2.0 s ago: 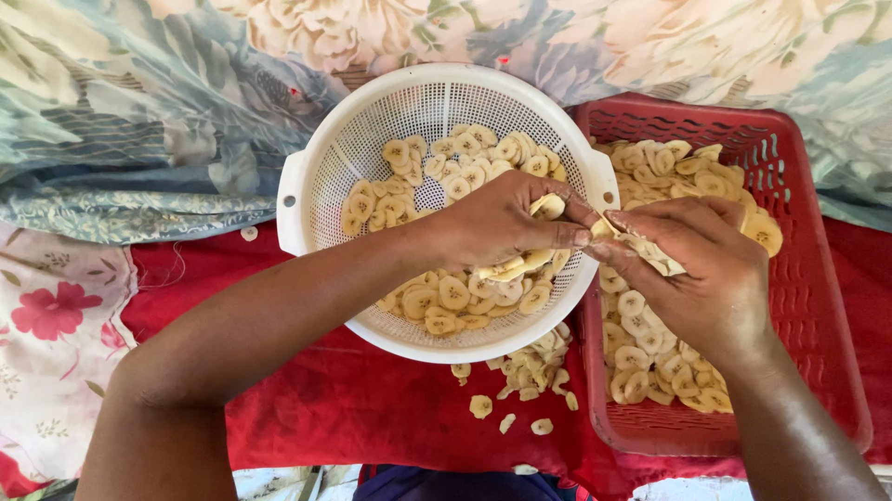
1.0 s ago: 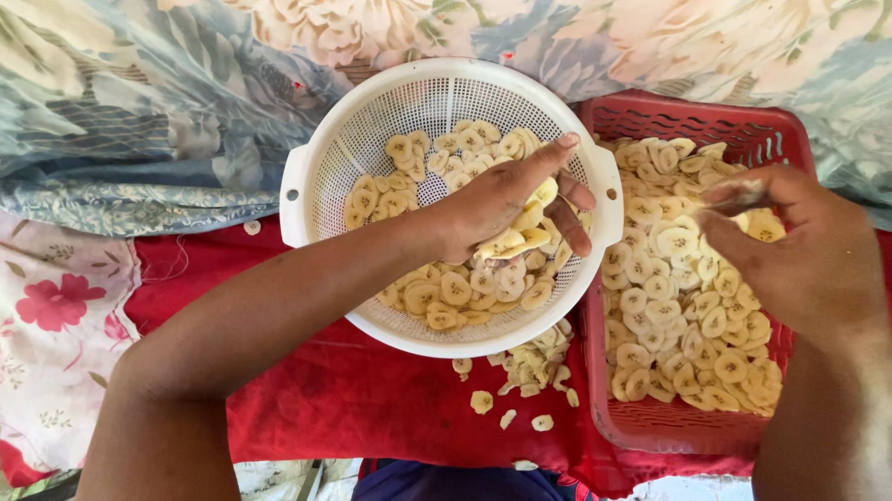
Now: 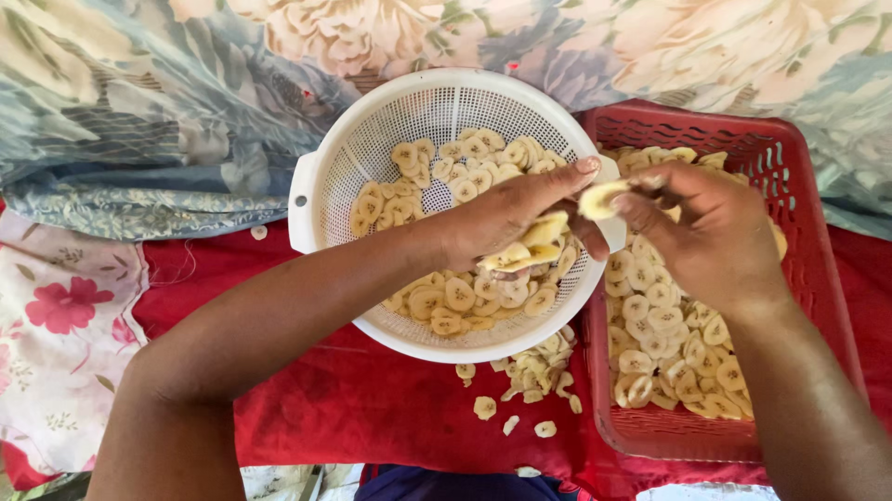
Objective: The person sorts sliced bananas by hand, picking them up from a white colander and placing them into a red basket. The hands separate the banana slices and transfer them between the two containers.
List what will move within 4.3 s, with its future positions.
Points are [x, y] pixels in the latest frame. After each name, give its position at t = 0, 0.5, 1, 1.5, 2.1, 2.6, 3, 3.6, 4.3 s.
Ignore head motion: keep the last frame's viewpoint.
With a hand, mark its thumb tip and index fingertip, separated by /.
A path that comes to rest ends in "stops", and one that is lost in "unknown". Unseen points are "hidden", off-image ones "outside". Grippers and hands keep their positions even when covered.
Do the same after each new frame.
handful of banana slices: [530, 244] [525, 241] [551, 202] [524, 233] [523, 244] [522, 238] [523, 241] [524, 243] [531, 251]
left hand: [578, 167]/[605, 219] [587, 197]/[601, 196] [586, 216]/[603, 185] [579, 184]/[590, 172] [584, 219]/[591, 196] [582, 198]/[589, 186] [583, 212]/[587, 201] [582, 199]/[595, 197] [558, 150]/[592, 174]
right hand: [619, 202]/[615, 193] [628, 201]/[637, 183] [617, 205]/[621, 189] [647, 194]/[637, 176] [621, 209]/[614, 193] [724, 186]/[738, 171] [628, 241]/[638, 197] [729, 185]/[730, 165] [677, 204]/[689, 185]

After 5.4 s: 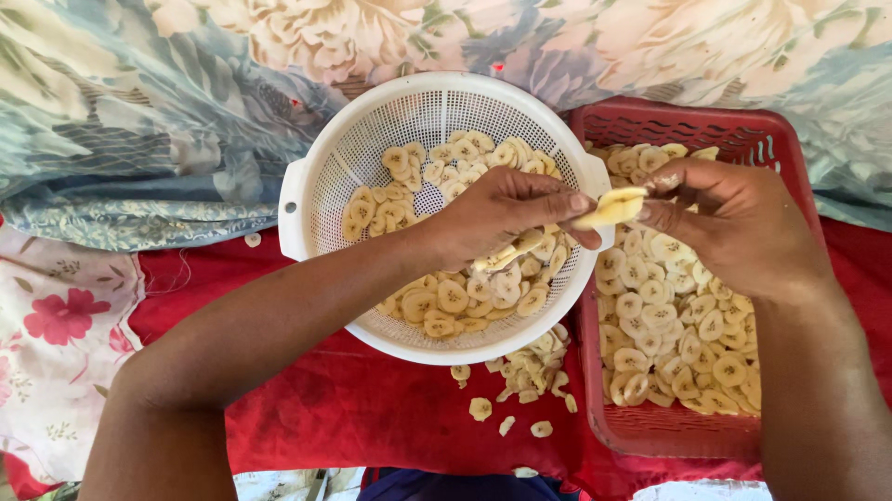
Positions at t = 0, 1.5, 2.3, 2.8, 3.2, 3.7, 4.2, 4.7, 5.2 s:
banana slice: hidden hidden [602, 207] [602, 211] [600, 208] [662, 248] hidden hidden hidden
banana slice: hidden [587, 187] [584, 172] [586, 181] [586, 180] [587, 184] [606, 216] hidden hidden
left hand: [575, 207]/[590, 219] [573, 196]/[585, 199] [567, 213]/[576, 195] [571, 225]/[582, 198] [564, 191]/[581, 191] [567, 192]/[583, 192] [578, 209]/[595, 226] [540, 140]/[573, 192] [556, 164]/[582, 207]
right hand: [640, 211]/[632, 198] [639, 234]/[631, 212] [645, 214]/[645, 186] [750, 226]/[753, 214] [627, 233]/[631, 204] [694, 243]/[697, 237] [626, 217]/[626, 202] [557, 287]/[558, 231] [588, 220]/[589, 202]

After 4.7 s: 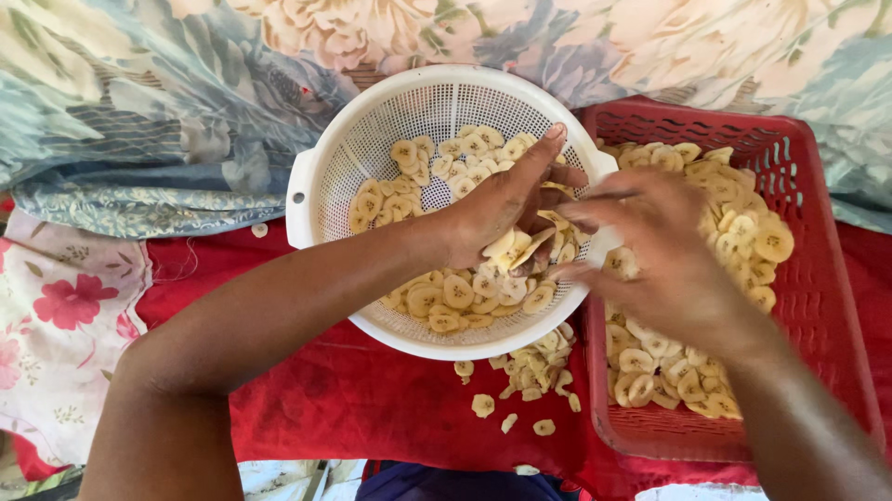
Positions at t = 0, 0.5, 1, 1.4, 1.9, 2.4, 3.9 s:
handful of banana slices: [521, 245] [520, 253] [568, 191] [560, 165] [561, 164] [564, 170] [583, 214]
left hand: [550, 134]/[582, 189] [566, 158]/[591, 204] [567, 169]/[591, 190] [572, 186]/[582, 191] [579, 197]/[583, 194] [577, 198]/[581, 200] [578, 221]/[604, 214]
right hand: [564, 284]/[566, 228] [597, 217]/[599, 199] [616, 215]/[621, 166] [615, 217]/[627, 161] [627, 213]/[628, 191] [705, 173]/[722, 166] [698, 155]/[708, 153]

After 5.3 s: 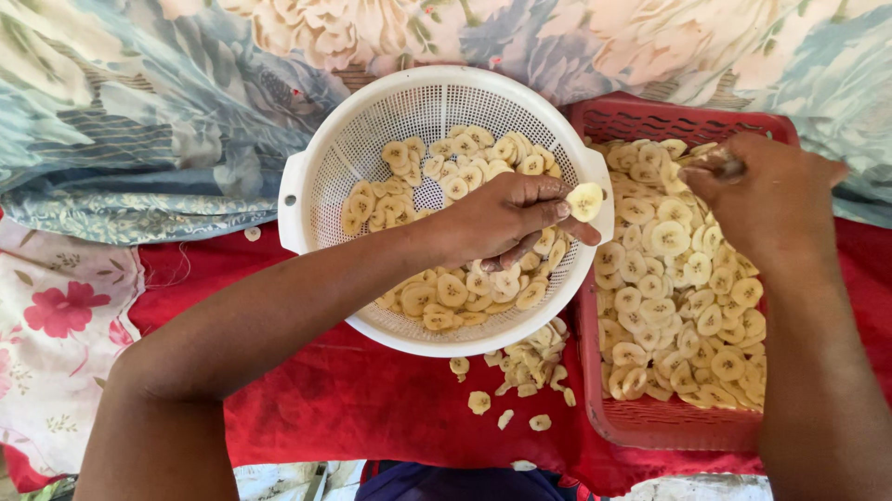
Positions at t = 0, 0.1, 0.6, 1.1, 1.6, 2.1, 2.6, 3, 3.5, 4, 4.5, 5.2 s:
left hand: [562, 203]/[589, 201] [564, 203]/[590, 202] [558, 144]/[587, 184] [521, 121]/[575, 167] [519, 130]/[569, 161] [534, 149]/[549, 149] [529, 127]/[547, 123] [503, 158]/[517, 142] [474, 182]/[476, 171] [517, 176]/[500, 157] [483, 216]/[481, 208] [568, 169]/[576, 154]
right hand: [692, 174]/[706, 163] [687, 183]/[690, 166] [680, 194]/[700, 168] [521, 269]/[526, 227] [530, 264]/[542, 236] [701, 162]/[703, 144] [708, 161]/[710, 149] [709, 173]/[692, 161] [693, 177]/[690, 170] [687, 178]/[685, 177] [687, 183]/[686, 179] [639, 197]/[648, 164]

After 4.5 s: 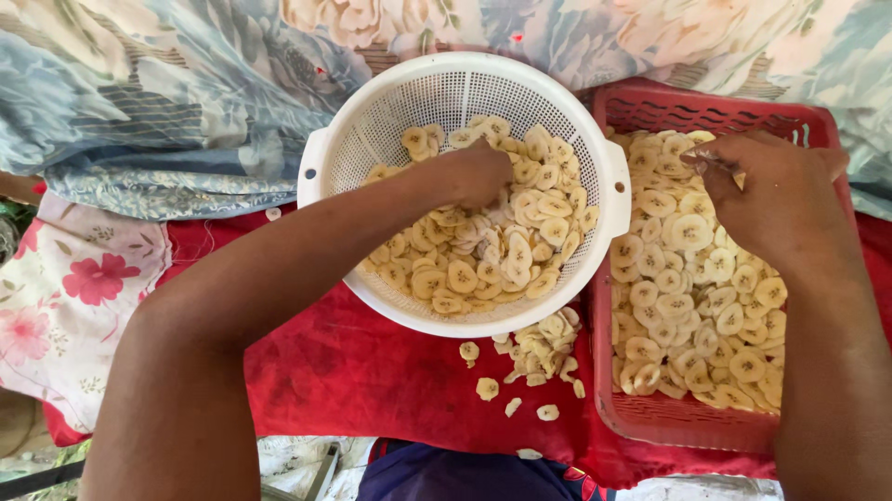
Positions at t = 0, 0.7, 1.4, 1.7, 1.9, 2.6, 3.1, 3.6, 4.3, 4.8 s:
handful of banana slices: hidden [578, 151] [581, 151] [589, 153] [593, 150] [590, 146] [601, 165] [611, 173] [601, 158] [597, 152]
banana slice: hidden [597, 162] [634, 151] [638, 147] [653, 143] [639, 143] [655, 169] [672, 178] hidden hidden
left hand: [496, 203]/[496, 196] [583, 153]/[591, 140] [608, 157]/[614, 152] [613, 166]/[620, 154] [620, 162]/[627, 151] [616, 143]/[624, 141] [628, 171]/[629, 166] [646, 181]/[648, 175] [635, 153]/[632, 170] [614, 115]/[633, 146]
right hand: [709, 173]/[707, 169] [653, 182]/[664, 148] [661, 168]/[653, 143] [662, 168]/[667, 139] [681, 162]/[692, 136] [665, 174]/[664, 148] [727, 262]/[721, 252] [703, 185]/[698, 169] [637, 190]/[632, 177] [610, 230]/[620, 225]

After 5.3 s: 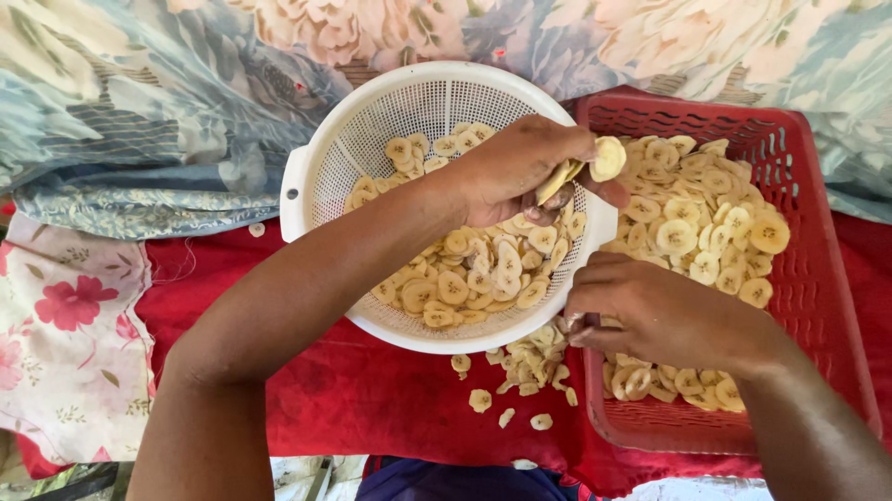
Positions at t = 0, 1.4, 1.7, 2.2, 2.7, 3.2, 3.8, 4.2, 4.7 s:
handful of banana slices: [569, 170] hidden hidden [564, 219] [562, 218] [570, 214] [594, 200] [605, 182] [626, 165]
banana slice: [606, 159] [630, 189] [624, 175] [626, 183] [629, 186] [674, 188] hidden hidden hidden
left hand: [593, 143]/[616, 172] [617, 194]/[632, 205] [609, 183]/[623, 186] [621, 177]/[625, 203] [619, 177]/[620, 196] [616, 160]/[622, 198] [603, 126]/[626, 203] [618, 151]/[636, 172] [620, 177]/[643, 153]
right hand: [571, 351]/[552, 323] [669, 190]/[662, 172] [709, 195]/[720, 175] [632, 215]/[652, 179] [708, 169]/[719, 153] [693, 193]/[709, 185] [630, 199]/[645, 173] [653, 194]/[669, 171] [655, 194]/[675, 154]

